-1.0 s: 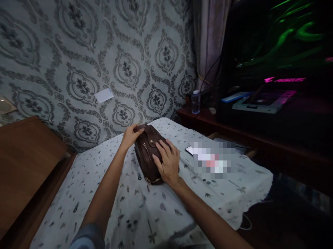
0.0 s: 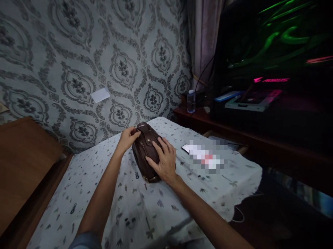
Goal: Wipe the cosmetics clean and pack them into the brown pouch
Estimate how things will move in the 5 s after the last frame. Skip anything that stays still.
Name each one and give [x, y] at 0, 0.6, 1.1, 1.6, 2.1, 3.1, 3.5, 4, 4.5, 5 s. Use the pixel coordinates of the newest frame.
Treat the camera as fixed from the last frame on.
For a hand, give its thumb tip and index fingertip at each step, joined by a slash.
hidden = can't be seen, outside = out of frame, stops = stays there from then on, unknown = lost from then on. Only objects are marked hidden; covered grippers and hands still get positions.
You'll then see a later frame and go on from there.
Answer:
left hand: [140, 132]/[139, 134] [151, 129]/[149, 130] [149, 127]/[145, 131] [151, 129]/[148, 130] [140, 132]/[135, 137] [140, 136]/[137, 140] [147, 133]/[146, 129] [159, 154]/[153, 136] [157, 153]/[152, 136] [155, 150]/[152, 136]
right hand: [148, 155]/[152, 142] [153, 155]/[159, 141] [154, 155]/[157, 143] [155, 155]/[159, 143] [156, 155]/[148, 150] [149, 159]/[149, 149] [157, 154]/[166, 141] [167, 150]/[167, 140] [167, 148]/[166, 141] [162, 152]/[158, 144]

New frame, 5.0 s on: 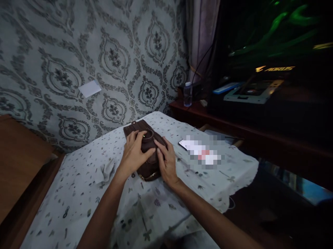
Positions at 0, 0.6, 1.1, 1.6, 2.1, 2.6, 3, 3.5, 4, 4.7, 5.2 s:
left hand: [151, 148]/[147, 133] [152, 130]/[151, 123] [146, 125]/[146, 125] [147, 125]/[147, 126] [149, 127]/[149, 129] [149, 127]/[150, 130] [151, 129]/[151, 132] [142, 130]/[143, 126] [136, 133]/[135, 136] stops
right hand: [158, 149]/[153, 141] [159, 150]/[153, 141] [158, 150]/[153, 141] [158, 150]/[153, 142] [159, 150]/[153, 141] [159, 150]/[153, 141] [158, 150]/[153, 141] [159, 150]/[154, 141] [148, 158]/[153, 141] stops

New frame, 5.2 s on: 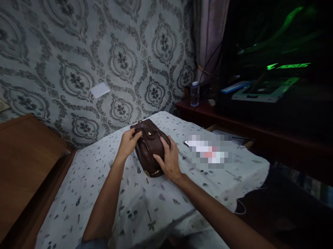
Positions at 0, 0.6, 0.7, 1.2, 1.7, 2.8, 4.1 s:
left hand: [141, 132]/[142, 136] [145, 141]/[143, 140] [145, 142]/[142, 140] [153, 133]/[154, 126] [156, 125]/[155, 128] [148, 133]/[148, 131] [142, 141]/[143, 143]
right hand: [154, 153]/[160, 137] [154, 154]/[160, 137] [153, 155]/[161, 137] [151, 155]/[160, 137] [150, 155]/[155, 142] [154, 155]/[157, 140] [159, 153]/[170, 137]

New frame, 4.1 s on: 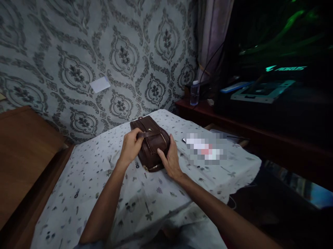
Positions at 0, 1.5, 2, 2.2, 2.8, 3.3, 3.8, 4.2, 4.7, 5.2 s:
left hand: [142, 136]/[143, 138] [163, 140]/[162, 128] [157, 128]/[157, 131] [158, 129]/[159, 129] [161, 133]/[161, 135] [159, 134]/[161, 136] [140, 138]/[142, 139] [142, 139]/[143, 143] [144, 146]/[145, 150] [144, 146]/[144, 143]
right hand: [158, 149]/[169, 134] [161, 148]/[166, 134] [159, 147]/[165, 135] [159, 147]/[165, 135] [159, 147]/[165, 135] [162, 144]/[165, 135] [153, 153]/[165, 135] stops

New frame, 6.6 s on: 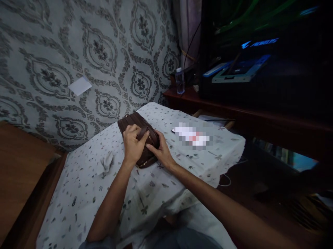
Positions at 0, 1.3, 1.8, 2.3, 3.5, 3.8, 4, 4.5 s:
left hand: [146, 130]/[145, 138] [148, 135]/[149, 141] [133, 143]/[133, 142] [130, 149]/[129, 137] [129, 146]/[131, 148] [143, 144]/[140, 130] [141, 143]/[141, 128] [143, 140]/[142, 129]
right hand: [146, 144]/[152, 130] [149, 140]/[152, 131] [140, 150]/[152, 129] [139, 150]/[152, 128] [141, 148]/[152, 129] [143, 148]/[151, 129] [143, 149]/[152, 129] [145, 147]/[152, 129]

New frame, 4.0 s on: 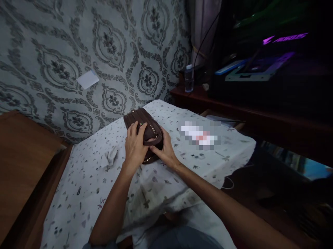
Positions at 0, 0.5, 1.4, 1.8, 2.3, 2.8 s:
left hand: [147, 139]/[147, 124] [150, 136]/[148, 125] [153, 132]/[154, 135] [156, 139]/[160, 140] [136, 140]/[136, 142] [137, 141]/[137, 146]

